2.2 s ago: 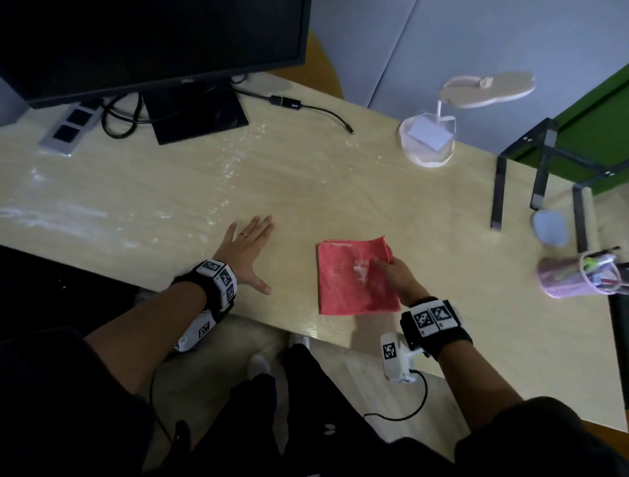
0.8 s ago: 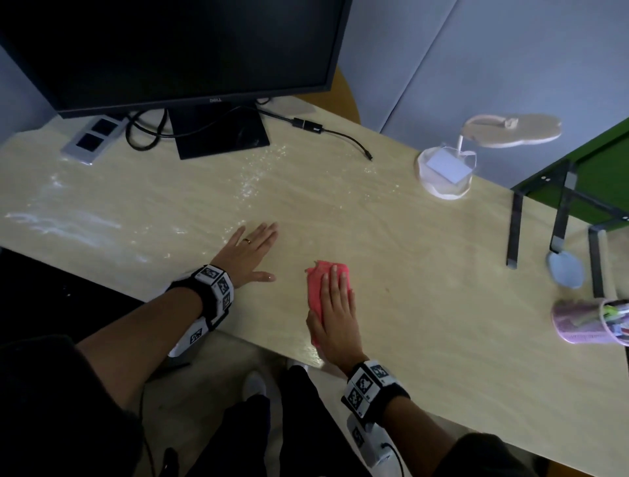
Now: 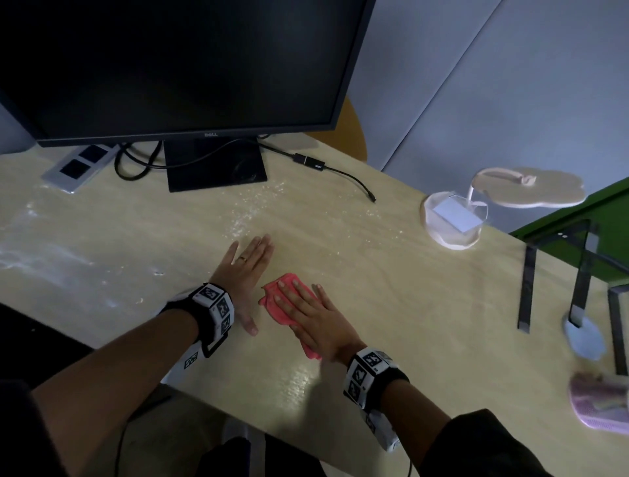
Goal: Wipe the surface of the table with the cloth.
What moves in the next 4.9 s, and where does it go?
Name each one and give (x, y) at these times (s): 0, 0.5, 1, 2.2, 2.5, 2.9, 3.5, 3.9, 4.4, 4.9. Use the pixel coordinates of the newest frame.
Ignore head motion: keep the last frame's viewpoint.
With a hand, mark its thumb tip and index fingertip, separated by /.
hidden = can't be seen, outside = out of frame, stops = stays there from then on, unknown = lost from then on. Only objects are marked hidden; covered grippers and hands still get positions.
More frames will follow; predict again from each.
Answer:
red cloth: (292, 312) (310, 259) (324, 233) (397, 228) (385, 259) (399, 279) (368, 223) (343, 194) (297, 187) (283, 193)
left hand: (259, 334)/(269, 242) (259, 332)/(272, 239) (282, 307)/(287, 223) (285, 301)/(295, 220) (285, 301)/(296, 220) (288, 303)/(303, 228) (283, 304)/(303, 235) (284, 303)/(303, 234) (285, 304)/(301, 232) (224, 271)/(215, 220)
right hand: (293, 331)/(281, 294) (310, 271)/(299, 241) (323, 241)/(318, 212) (388, 229)/(407, 213) (366, 261)/(397, 250) (408, 274)/(407, 252) (356, 230)/(374, 209) (334, 197)/(342, 176) (288, 192)/(285, 172) (278, 198)/(285, 172)

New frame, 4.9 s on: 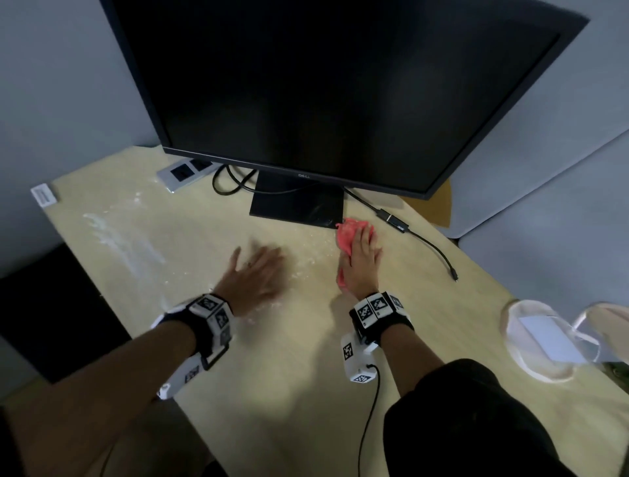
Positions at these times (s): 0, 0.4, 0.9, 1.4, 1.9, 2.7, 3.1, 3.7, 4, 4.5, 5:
red cloth: (353, 248) (338, 246) (296, 255) (268, 281) (232, 335) (265, 367) (229, 350) (203, 273) (184, 236) (145, 196) (104, 203)
left hand: (270, 310)/(279, 256) (241, 267)/(250, 232) (240, 269)/(248, 232) (244, 270)/(248, 235) (241, 270)/(248, 236) (106, 289)/(94, 253) (89, 269)/(63, 235) (91, 267)/(66, 229) (92, 265)/(66, 227) (92, 267)/(65, 226) (92, 266)/(60, 222)
right hand: (346, 251)/(362, 227) (324, 252)/(348, 231) (290, 266)/(298, 233) (261, 297)/(264, 261) (222, 354)/(215, 316) (254, 381)/(284, 348) (201, 346)/(246, 327) (176, 270)/(199, 258) (163, 243)/(187, 223) (128, 211)/(146, 182) (109, 215)/(78, 191)

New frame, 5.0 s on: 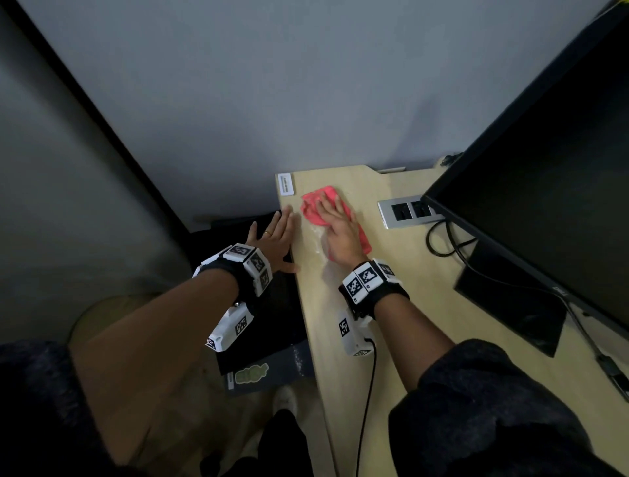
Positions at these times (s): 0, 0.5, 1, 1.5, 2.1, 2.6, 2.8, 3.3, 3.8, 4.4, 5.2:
red cloth: (332, 214) (322, 252) (330, 316) (342, 377) outside outside outside outside outside outside outside
left hand: (301, 269)/(292, 215) (280, 288)/(288, 222) (270, 263)/(292, 230) (318, 326)/(339, 304) (343, 403)/(362, 366) outside/(468, 474) outside outside outside outside outside
right hand: (331, 227)/(319, 195) (323, 267)/(298, 239) (328, 335)/(306, 310) (333, 415)/(316, 381) outside outside outside outside outside outside outside

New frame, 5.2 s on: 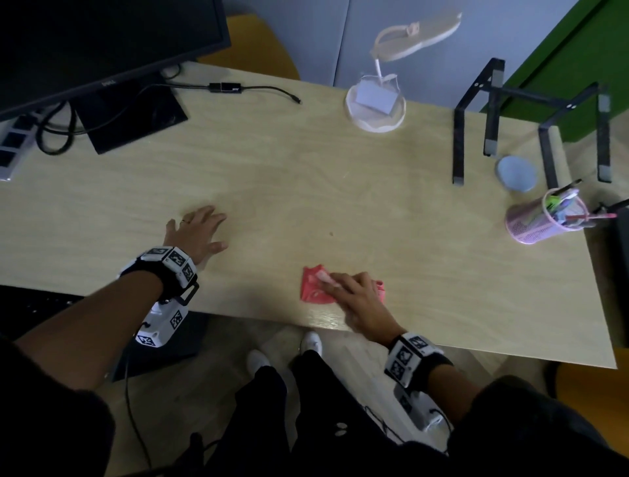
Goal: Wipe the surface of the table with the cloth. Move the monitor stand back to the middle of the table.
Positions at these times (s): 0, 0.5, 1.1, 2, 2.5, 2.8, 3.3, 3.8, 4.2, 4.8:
red cloth: (336, 286) (404, 180) (341, 171) (318, 259) (356, 301) (377, 302) stops
black metal monitor stand: (529, 124) (529, 124) (529, 124) (529, 124) (529, 124) (529, 124) (528, 128) (526, 127) (577, 84) (491, 102)
left hand: (227, 242)/(223, 213) (260, 205)/(259, 174) (268, 207)/(271, 174) (270, 218)/(277, 192) (300, 206)/(306, 182) (395, 175)/(402, 155) (504, 136)/(490, 131) (501, 151)/(495, 143) (540, 110)/(533, 106) (419, 137)/(410, 125)
right hand: (343, 301)/(320, 277) (401, 189)/(403, 159) (345, 179)/(335, 150) (324, 271)/(302, 254) (376, 311)/(354, 293) (415, 285)/(404, 262) (623, 139)/outside (604, 156)/(594, 158) outside (597, 154)/(582, 151)

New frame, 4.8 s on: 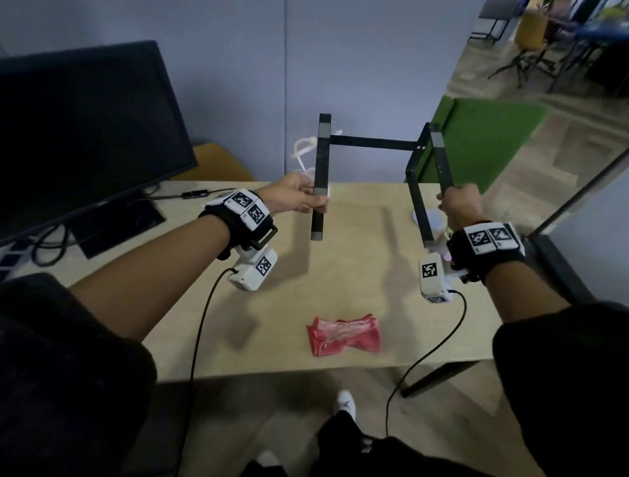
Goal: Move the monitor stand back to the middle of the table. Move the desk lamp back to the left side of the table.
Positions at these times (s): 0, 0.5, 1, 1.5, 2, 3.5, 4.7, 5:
black metal monitor stand: (378, 175) (285, 230) (257, 257) (258, 251) stops
white desk lamp: (307, 157) (307, 157) (307, 157) (307, 157) (307, 157) (306, 174) (19, 181) (2, 265)
left hand: (327, 200)/(324, 195) (220, 275)/(225, 270) (189, 311)/(194, 300) (193, 276)/(183, 256) (258, 185)/(251, 179) (295, 165)/(299, 168) (4, 188)/outside outside
right hand: (444, 193)/(439, 194) (346, 248)/(346, 246) (316, 278)/(315, 276) (328, 267)/(321, 275) (332, 236)/(337, 220) (324, 213)/(325, 201) (96, 228)/(103, 222) (72, 291)/(80, 278)

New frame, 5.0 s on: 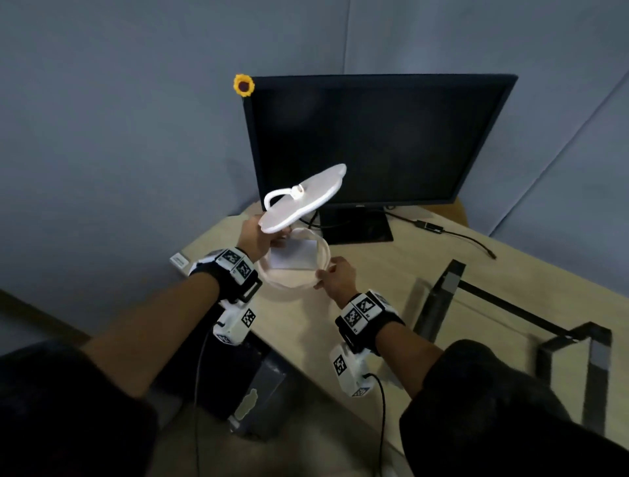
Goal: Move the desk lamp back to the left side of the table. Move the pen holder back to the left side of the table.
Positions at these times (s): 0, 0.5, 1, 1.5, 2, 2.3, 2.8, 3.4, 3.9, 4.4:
white desk lamp: (297, 234) (293, 244) (297, 249) (296, 249) (286, 245) stops
left hand: (285, 234)/(287, 233) (279, 242)/(281, 239) (281, 241)/(284, 237) (294, 248)/(271, 237) (361, 298)/(354, 278) (539, 338)/(547, 313) outside outside outside outside
right hand: (320, 276)/(326, 266) (314, 272)/(318, 266) (319, 273)/(322, 265) (325, 274)/(332, 259) (395, 287)/(402, 260) (561, 351)/(572, 318) outside outside outside outside

